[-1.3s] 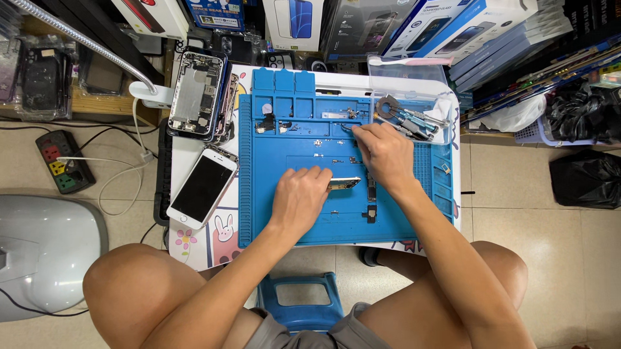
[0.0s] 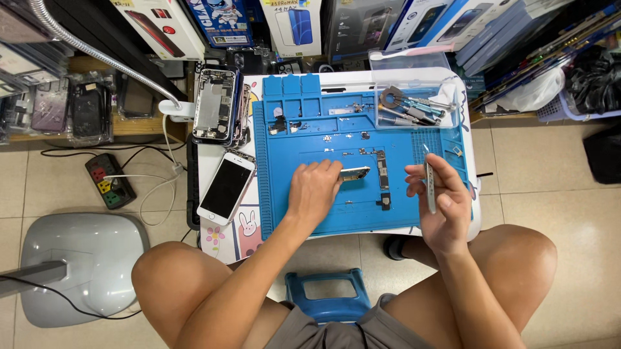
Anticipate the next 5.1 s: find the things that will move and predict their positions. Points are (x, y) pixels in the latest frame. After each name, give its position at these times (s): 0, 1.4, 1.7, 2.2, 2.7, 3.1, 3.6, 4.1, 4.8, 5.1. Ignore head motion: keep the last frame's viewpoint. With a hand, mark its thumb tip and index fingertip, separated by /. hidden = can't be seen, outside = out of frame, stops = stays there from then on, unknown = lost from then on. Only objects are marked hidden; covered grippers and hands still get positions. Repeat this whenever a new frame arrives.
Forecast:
metal tweezers: (430, 184) (370, 195) (370, 196) (368, 196) (369, 196) (370, 197) (421, 176) (396, 114) (387, 115) (393, 116)
right hand: (441, 197)/(430, 157) (356, 191)/(357, 191) (357, 191)/(356, 191) (357, 192)/(356, 192) (357, 191)/(357, 192) (356, 192)/(355, 193) (390, 173)/(389, 175) (379, 113)/(377, 115) stops

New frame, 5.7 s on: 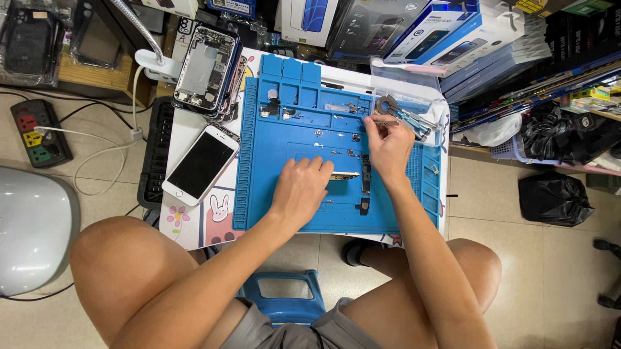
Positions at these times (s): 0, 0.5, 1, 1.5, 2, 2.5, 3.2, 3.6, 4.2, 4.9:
metal tweezers: (382, 122) (414, 147) (355, 204) (350, 201) (350, 202) (374, 199) (377, 127) (373, 128) (376, 127) (370, 128)
left hand: (322, 192)/(328, 171) (323, 193)/(326, 172) (312, 184)/(320, 172) (312, 178)/(322, 174) (307, 170)/(316, 173) (312, 169)/(320, 179) (313, 174)/(321, 176) stops
right hand: (369, 118)/(367, 120) (396, 141)/(397, 138) (346, 203)/(343, 194) (341, 198)/(339, 192) (339, 196)/(337, 192) (352, 199)/(353, 193) (368, 124)/(368, 121) stops

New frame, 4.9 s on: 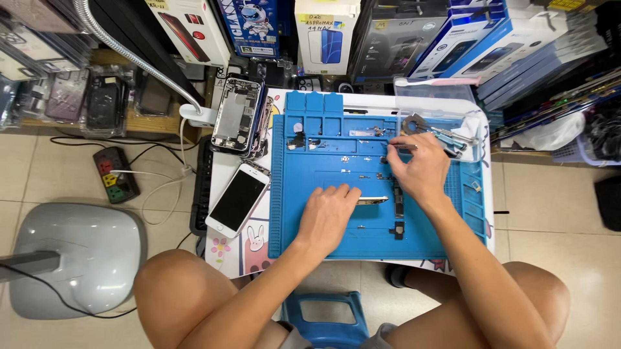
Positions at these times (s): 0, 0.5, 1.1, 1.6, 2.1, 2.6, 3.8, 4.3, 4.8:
metal tweezers: (401, 146) (400, 148) (401, 148) (399, 147) (399, 147) (450, 200) (432, 191) stops
blue precision screwdriver: hidden hidden hidden hidden hidden hidden (450, 139) (448, 191) (440, 197)
right hand: (392, 146)/(392, 144) (393, 146)/(392, 146) (394, 148)/(392, 147) (394, 148)/(392, 146) (393, 147)/(392, 147) (437, 190)/(433, 180) (455, 146)/(456, 142) (457, 188)/(456, 183) (434, 195)/(431, 191)

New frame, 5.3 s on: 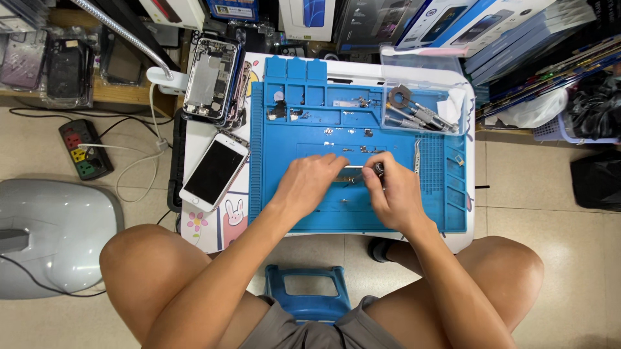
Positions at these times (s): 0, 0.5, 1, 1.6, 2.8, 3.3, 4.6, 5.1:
opened white smartphone: (343, 175) (340, 174) (341, 173) (330, 173) stops
blue precision screwdriver: (375, 169) (362, 166) (360, 166) (338, 159) stops
left hand: (330, 175)/(341, 165) (331, 165)/(346, 156) (329, 165)/(347, 152) (316, 171)/(326, 163) (317, 176)/(323, 170) (313, 173)/(323, 169) (313, 173)/(321, 171) (312, 175)/(320, 174)
right hand: (367, 169)/(368, 171) (352, 164)/(354, 168) (349, 164)/(351, 166) (340, 156)/(337, 152) (344, 161)/(339, 151) (341, 158)/(337, 150) (336, 160)/(338, 157) (339, 160)/(338, 156)

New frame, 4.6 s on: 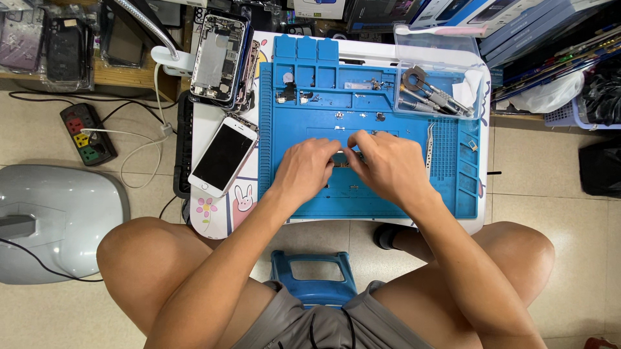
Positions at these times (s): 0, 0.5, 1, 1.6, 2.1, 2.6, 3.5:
opened white smartphone: (340, 158) (340, 160) (339, 161) (340, 160) (336, 160) (338, 159) (355, 160)
blue precision screwdriver: (350, 150) (351, 149) (349, 149) (353, 153) hidden hidden (463, 82)
left hand: (326, 161)/(335, 159) (325, 163)/(334, 162) (324, 163)/(333, 163) (328, 163)/(336, 159) (323, 159)/(323, 164) (326, 160)/(327, 165) (330, 163)/(328, 165)
right hand: (351, 148)/(353, 144) (354, 148)/(354, 144) (353, 148)/(354, 144) (354, 151)/(351, 142) (346, 143)/(348, 144) (348, 146)/(348, 142) (459, 85)/(459, 79)

